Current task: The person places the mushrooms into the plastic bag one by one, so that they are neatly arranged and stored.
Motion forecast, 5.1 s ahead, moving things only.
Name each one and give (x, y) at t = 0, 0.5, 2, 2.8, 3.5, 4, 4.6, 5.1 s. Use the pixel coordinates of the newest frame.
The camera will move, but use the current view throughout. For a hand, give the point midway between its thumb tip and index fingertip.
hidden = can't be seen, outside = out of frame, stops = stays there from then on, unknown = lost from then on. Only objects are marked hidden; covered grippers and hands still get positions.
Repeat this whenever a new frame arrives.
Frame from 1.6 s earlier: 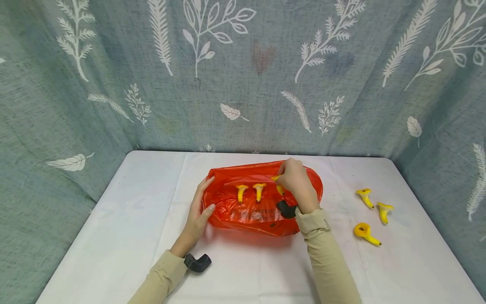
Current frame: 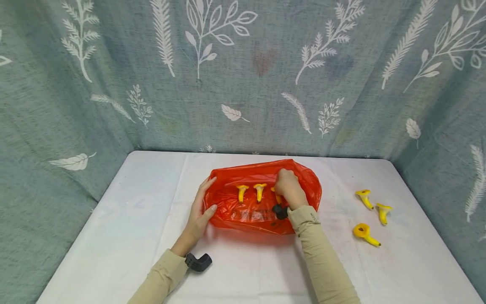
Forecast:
yellow chanterelle mushroom: (365, 198) (365, 198) (365, 198) (365, 198) (362, 197) (362, 196) (360, 189) (357, 185)
right hand: (268, 187) (270, 183) (337, 163) (350, 186) (351, 195) (351, 193) (351, 185) (346, 178)

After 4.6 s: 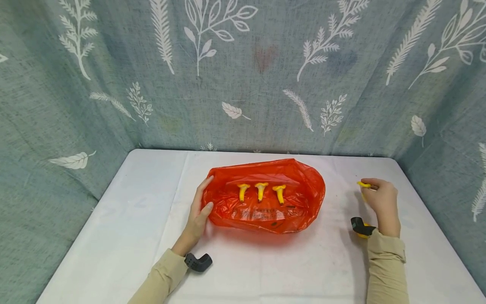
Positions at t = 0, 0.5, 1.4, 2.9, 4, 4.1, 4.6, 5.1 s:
yellow chanterelle mushroom: (364, 188) (360, 184) (344, 168) (250, 187) (244, 212) stops
right hand: (353, 184) (349, 177) (331, 160) (242, 188) (236, 208) (235, 209) (235, 213) (236, 207)

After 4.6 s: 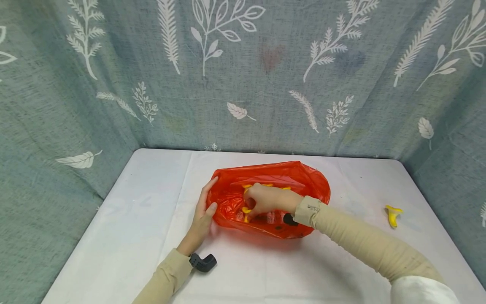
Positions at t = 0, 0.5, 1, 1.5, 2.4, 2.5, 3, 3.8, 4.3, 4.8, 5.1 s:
yellow chanterelle mushroom with wide hollow cap: (373, 238) (373, 238) (373, 238) (373, 238) (373, 238) (373, 238) (377, 242) (373, 238) (367, 232) (360, 225) (356, 221)
right hand: (240, 214) (241, 208) (260, 202) (299, 193) (361, 208) (363, 214) (360, 237) (359, 234) (355, 226) (348, 218) (345, 215)

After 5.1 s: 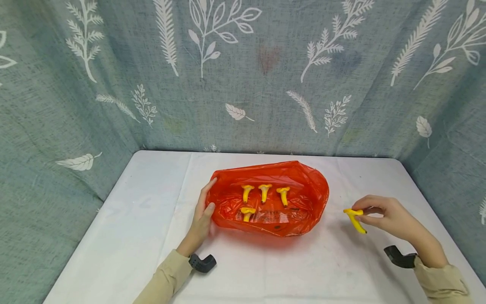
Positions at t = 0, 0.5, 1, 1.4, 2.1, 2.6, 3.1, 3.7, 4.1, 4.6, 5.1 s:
yellow chanterelle mushroom with wide hollow cap: (355, 220) (347, 211) (335, 203) (317, 197) (287, 192) (270, 196) (266, 211) (264, 216) stops
right hand: (343, 214) (338, 206) (326, 199) (309, 193) (276, 190) (262, 193) (255, 206) (254, 210) (257, 212) (260, 209) (272, 197)

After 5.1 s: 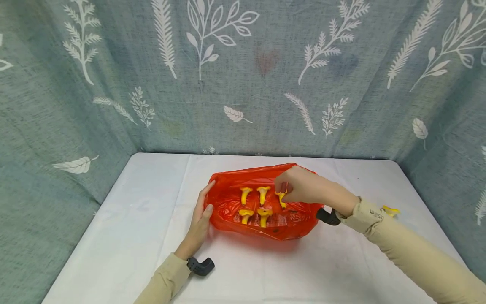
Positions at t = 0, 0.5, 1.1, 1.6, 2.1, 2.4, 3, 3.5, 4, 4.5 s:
yellow chanterelle mushroom: (390, 213) (390, 213) (390, 213) (390, 213) (390, 213) (390, 213) (389, 216) (389, 216) (388, 208) (387, 199)
right hand: (271, 199) (298, 187) (355, 171) (386, 183) (383, 199) (379, 205) (377, 208) (378, 208) (378, 201) (378, 192)

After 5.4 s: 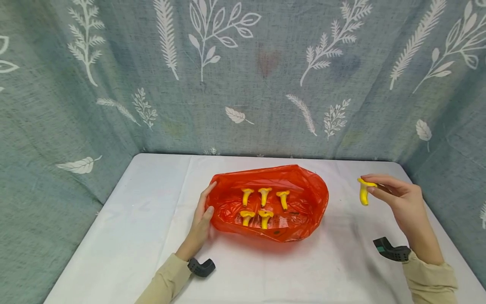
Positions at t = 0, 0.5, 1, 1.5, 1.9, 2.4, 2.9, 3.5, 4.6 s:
yellow chanterelle mushroom: (364, 190) (342, 185) (313, 191) (296, 196) (288, 202) (284, 215) (285, 221) stops
right hand: (357, 183) (333, 179) (304, 184) (286, 190) (277, 194) (272, 210) (273, 217) (276, 216) (290, 238)

